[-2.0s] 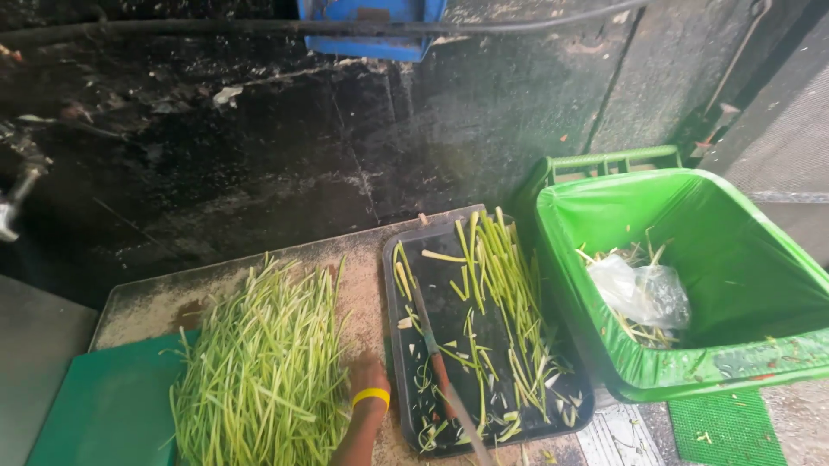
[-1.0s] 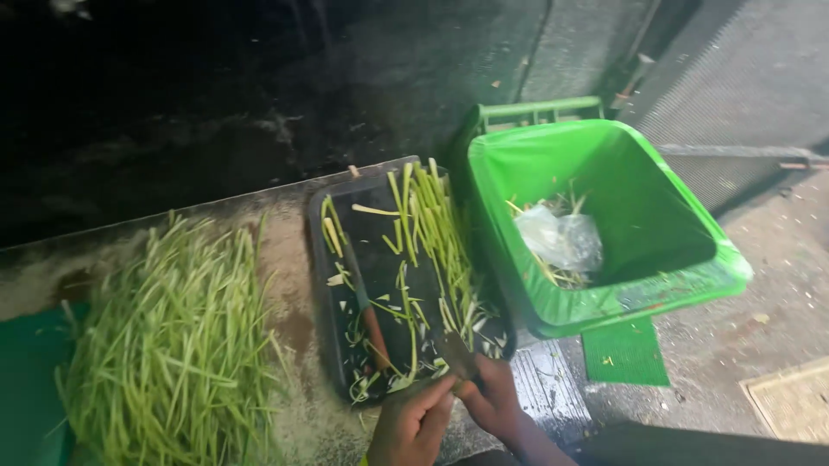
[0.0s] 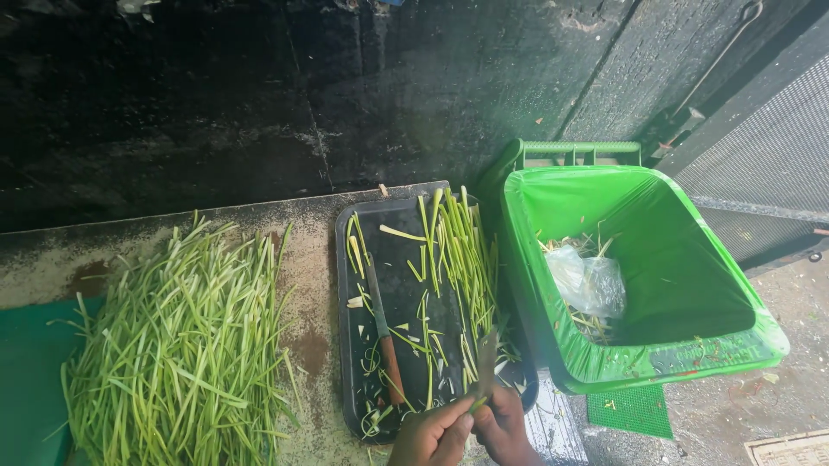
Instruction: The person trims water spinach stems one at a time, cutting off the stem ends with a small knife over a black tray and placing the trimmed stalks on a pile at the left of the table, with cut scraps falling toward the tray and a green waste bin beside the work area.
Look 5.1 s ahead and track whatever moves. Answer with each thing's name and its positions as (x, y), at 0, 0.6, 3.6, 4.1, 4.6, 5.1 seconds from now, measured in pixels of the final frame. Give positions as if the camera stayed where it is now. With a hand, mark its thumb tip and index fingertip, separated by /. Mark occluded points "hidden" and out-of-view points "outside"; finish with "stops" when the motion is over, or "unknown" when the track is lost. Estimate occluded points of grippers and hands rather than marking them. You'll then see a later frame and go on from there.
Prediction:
small knife with black handle: (486, 373) (476, 392) hidden (475, 401) (507, 366) (429, 425)
water spinach stalk: (474, 405) (475, 420) hidden (418, 424) (446, 438) (402, 463)
left hand: (467, 420)/(476, 395) (468, 436)/(476, 412) (381, 384)/(386, 374) outside/(398, 437) outside outside/(400, 458)
right hand: (482, 412)/(473, 412) (481, 419)/(468, 428) unknown

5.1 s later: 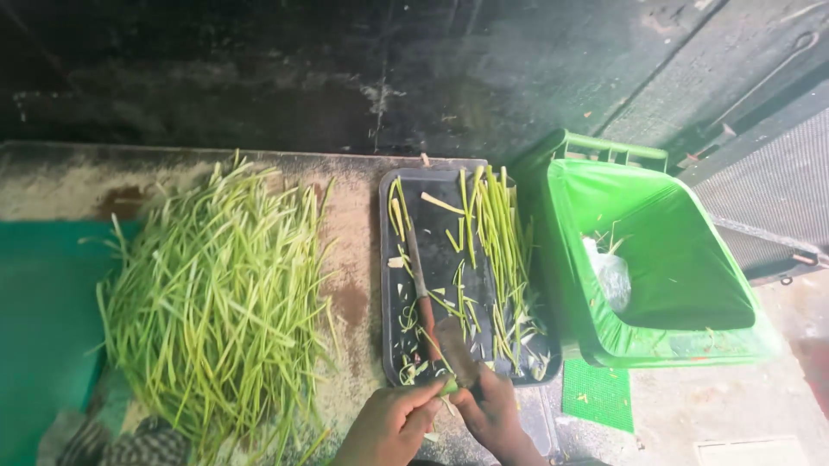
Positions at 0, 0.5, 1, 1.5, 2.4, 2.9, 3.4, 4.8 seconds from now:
small knife with black handle: (461, 365) (453, 350) (455, 345) (452, 363) (475, 356) (455, 361) (472, 349) hidden
water spinach stalk: (448, 387) (449, 375) (452, 375) (457, 389) (470, 381) (470, 381) (475, 374) hidden
left hand: (433, 408)/(445, 384) (442, 394)/(452, 378) (436, 396)/(445, 372) (444, 406)/(451, 393) (448, 402)/(447, 385) (453, 404)/(454, 386) (449, 398)/(452, 381) (393, 308)/(396, 313)
right hand: (450, 393)/(465, 385) (451, 380)/(454, 366) (456, 373)/(449, 363) (457, 392)/(447, 400) (476, 382)/(462, 398) (468, 392)/(451, 394) (476, 381)/(457, 395) unknown

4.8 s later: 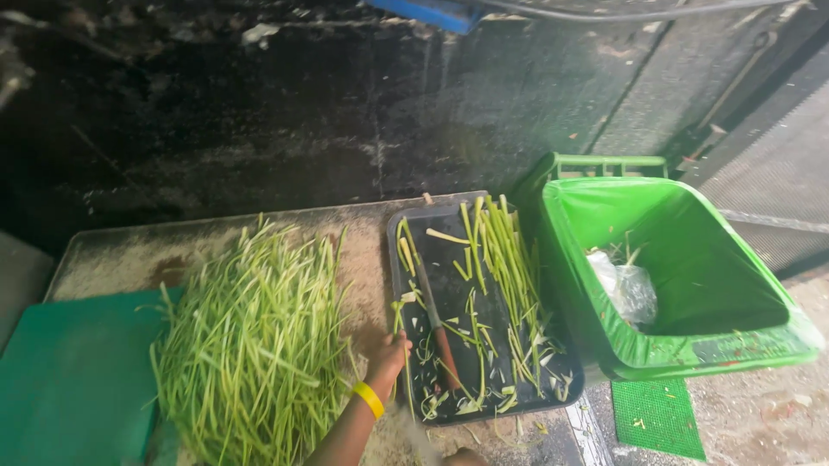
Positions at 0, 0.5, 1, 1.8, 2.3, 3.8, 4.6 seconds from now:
small knife with black handle: hidden (468, 376) (452, 380) (461, 388) (479, 374) (449, 378) (438, 378)
water spinach stalk: (399, 334) (439, 428) (441, 420) (455, 417) (465, 415) (456, 400) (447, 394)
left hand: (403, 333)/(407, 338) (421, 446)/(433, 442) (429, 436)/(438, 408) (448, 427)/(451, 408) (459, 433)/(464, 409) (449, 416)/(456, 411) (435, 419)/(443, 415)

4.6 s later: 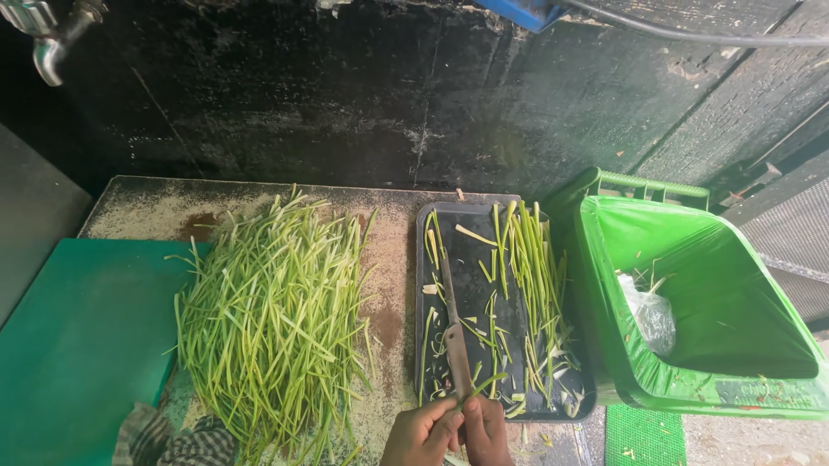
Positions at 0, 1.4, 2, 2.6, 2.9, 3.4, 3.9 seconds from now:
small knife with black handle: (461, 375) (384, 432) outside (464, 397) (487, 397) (465, 399) (470, 391)
water spinach stalk: (474, 392) (385, 392) hidden hidden hidden hidden hidden
water spinach stalk: hidden hidden hidden (424, 418) (465, 429) (476, 422) (480, 418)
left hand: (460, 415)/(468, 412) (373, 347)/(375, 337) (364, 439)/(349, 421) (420, 430)/(417, 419) (462, 441)/(466, 420) (478, 431)/(476, 423) (469, 434)/(470, 422)
right hand: (467, 404)/(456, 422) (438, 424)/(426, 437) (455, 434)/(449, 461) (468, 434)/(461, 455) (484, 429)/(479, 427) (486, 420)/(477, 428) (483, 426)/(471, 436)

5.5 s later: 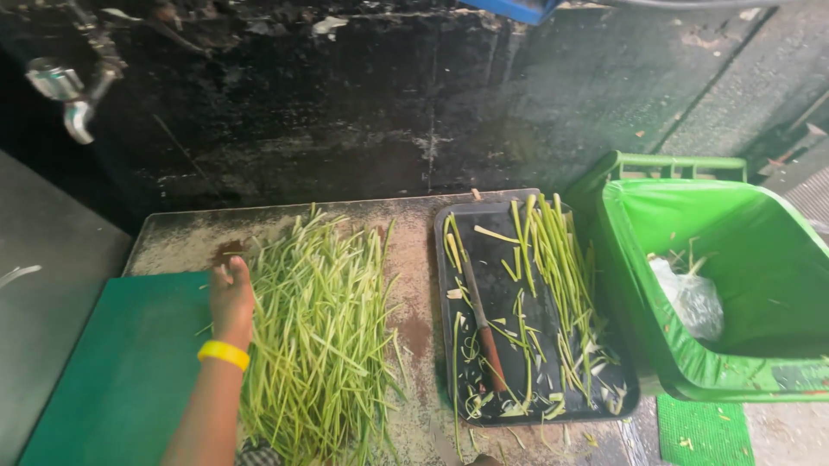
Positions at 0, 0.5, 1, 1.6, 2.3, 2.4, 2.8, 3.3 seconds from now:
small knife with black handle: hidden hidden (537, 398) (530, 398) (538, 375) (508, 381) (505, 377) (512, 378)
water spinach stalk: (455, 369) (461, 363) (502, 374) (527, 429) (532, 406) (537, 397) stops
left hand: (237, 266)/(257, 274) (465, 335)/(460, 326) (478, 364)/(483, 361) (533, 440)/(537, 435) (523, 424)/(532, 405) (520, 419)/(524, 400) (515, 415)/(518, 405) (510, 423)/(513, 410)

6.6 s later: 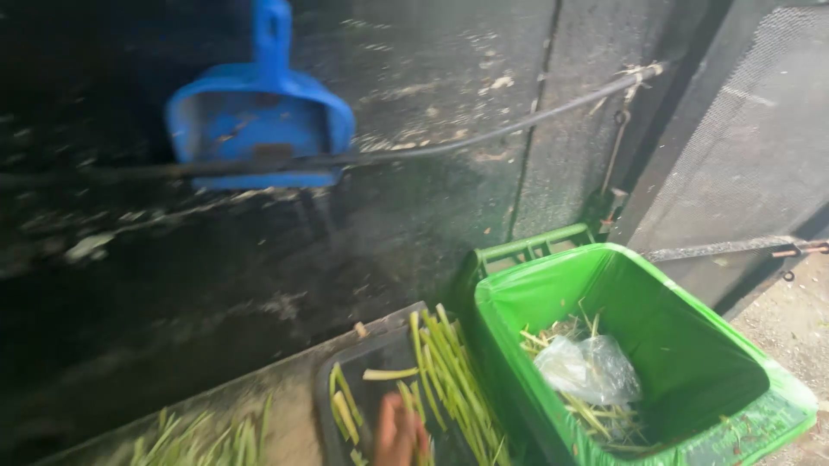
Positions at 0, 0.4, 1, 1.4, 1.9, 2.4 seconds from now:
water spinach stalk: (412, 404) outside outside outside outside outside
left hand: (404, 401)/(406, 398) outside outside outside outside outside

